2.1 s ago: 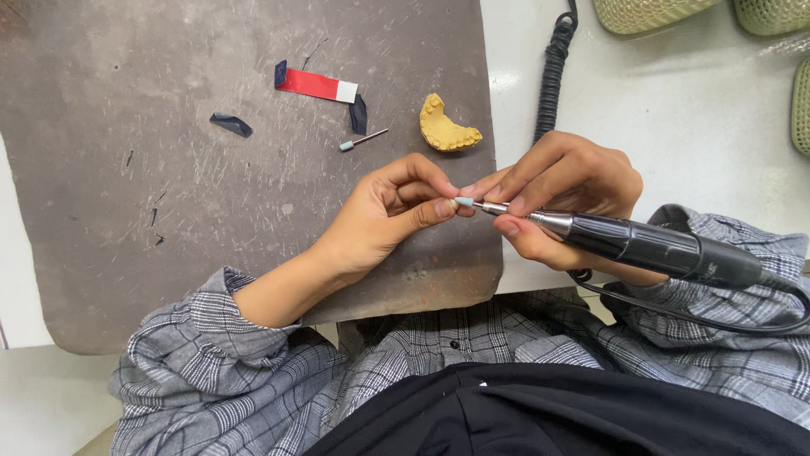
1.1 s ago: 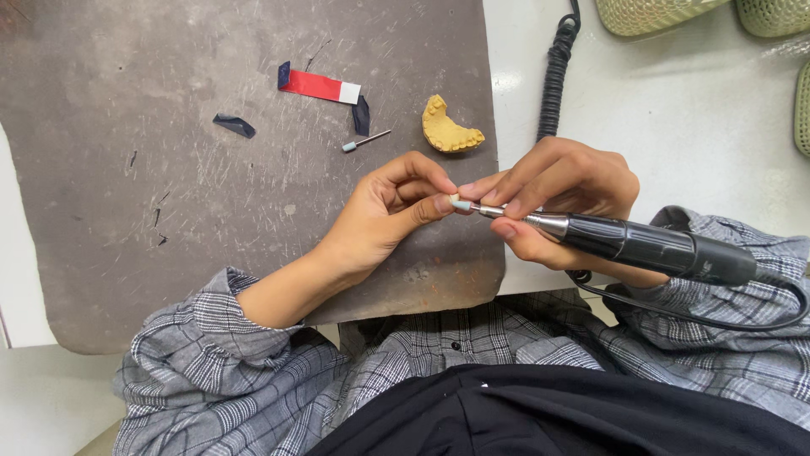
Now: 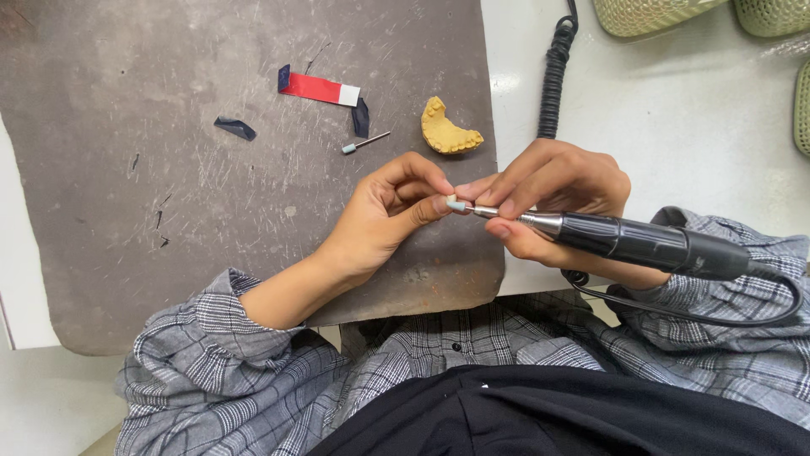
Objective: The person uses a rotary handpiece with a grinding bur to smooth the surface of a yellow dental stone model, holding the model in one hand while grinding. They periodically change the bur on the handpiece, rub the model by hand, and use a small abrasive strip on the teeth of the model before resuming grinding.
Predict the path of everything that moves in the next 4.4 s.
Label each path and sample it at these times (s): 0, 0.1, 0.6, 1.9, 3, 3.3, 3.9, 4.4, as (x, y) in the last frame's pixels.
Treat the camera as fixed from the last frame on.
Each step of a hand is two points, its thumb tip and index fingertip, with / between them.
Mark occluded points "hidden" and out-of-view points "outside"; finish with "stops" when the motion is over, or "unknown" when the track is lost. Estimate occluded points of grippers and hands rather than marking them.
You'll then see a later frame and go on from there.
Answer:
black rotary handpiece: (618, 239) (618, 238) (617, 225) (616, 212) (581, 236) (569, 227) (595, 176) (572, 189)
yellow dental stone model: (445, 133) (445, 133) (445, 133) (445, 133) (445, 133) (445, 133) (443, 140) (442, 156)
left hand: (446, 208)/(443, 195) (445, 206)/(443, 194) (446, 204)/(442, 195) (447, 205)/(443, 194) (439, 188)/(442, 172) (442, 195)/(435, 170) (427, 162)/(439, 130) (429, 176)/(431, 155)
right hand: (495, 221)/(513, 205) (494, 221)/(512, 206) (497, 211)/(513, 194) (497, 213)/(509, 199) (474, 191)/(522, 193) (466, 196)/(515, 189) (478, 137)/(528, 131) (465, 154)/(515, 145)

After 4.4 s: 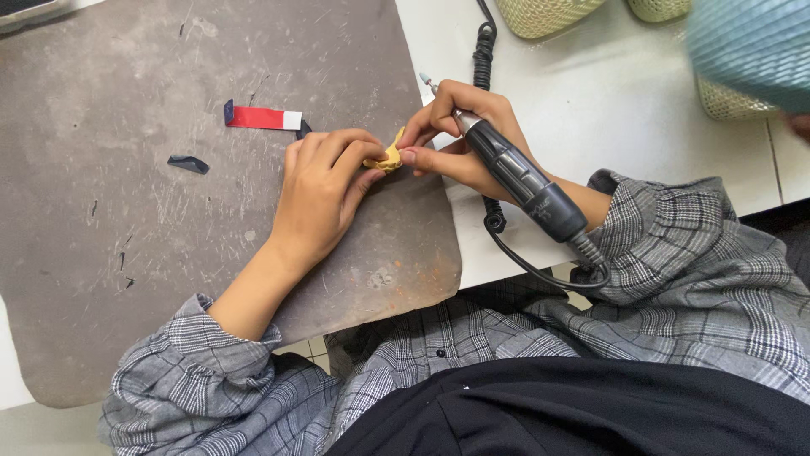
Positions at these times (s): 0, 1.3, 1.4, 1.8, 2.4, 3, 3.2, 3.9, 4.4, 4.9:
black rotary handpiece: (510, 168) (518, 186) (520, 183) (521, 179) (535, 165) (522, 192) (507, 201) (504, 202) (512, 191) (510, 191)
yellow dental stone model: (389, 156) (384, 172) (384, 170) (382, 170) (392, 171) (394, 161) (392, 158) stops
left hand: (381, 178)/(379, 157) (392, 189)/(379, 171) (390, 189)/(379, 170) (396, 187)/(382, 164) (404, 190)/(387, 164) (397, 178)/(381, 152) (393, 174)/(377, 145) (395, 174)/(376, 138) stops
right hand: (408, 150)/(452, 135) (414, 169)/(456, 154) (415, 166)/(457, 151) (417, 164)/(456, 149) (421, 153)/(460, 139) (421, 162)/(459, 151) (414, 168)/(456, 152) (423, 162)/(460, 153) (424, 164)/(458, 146) (422, 161)/(457, 147)

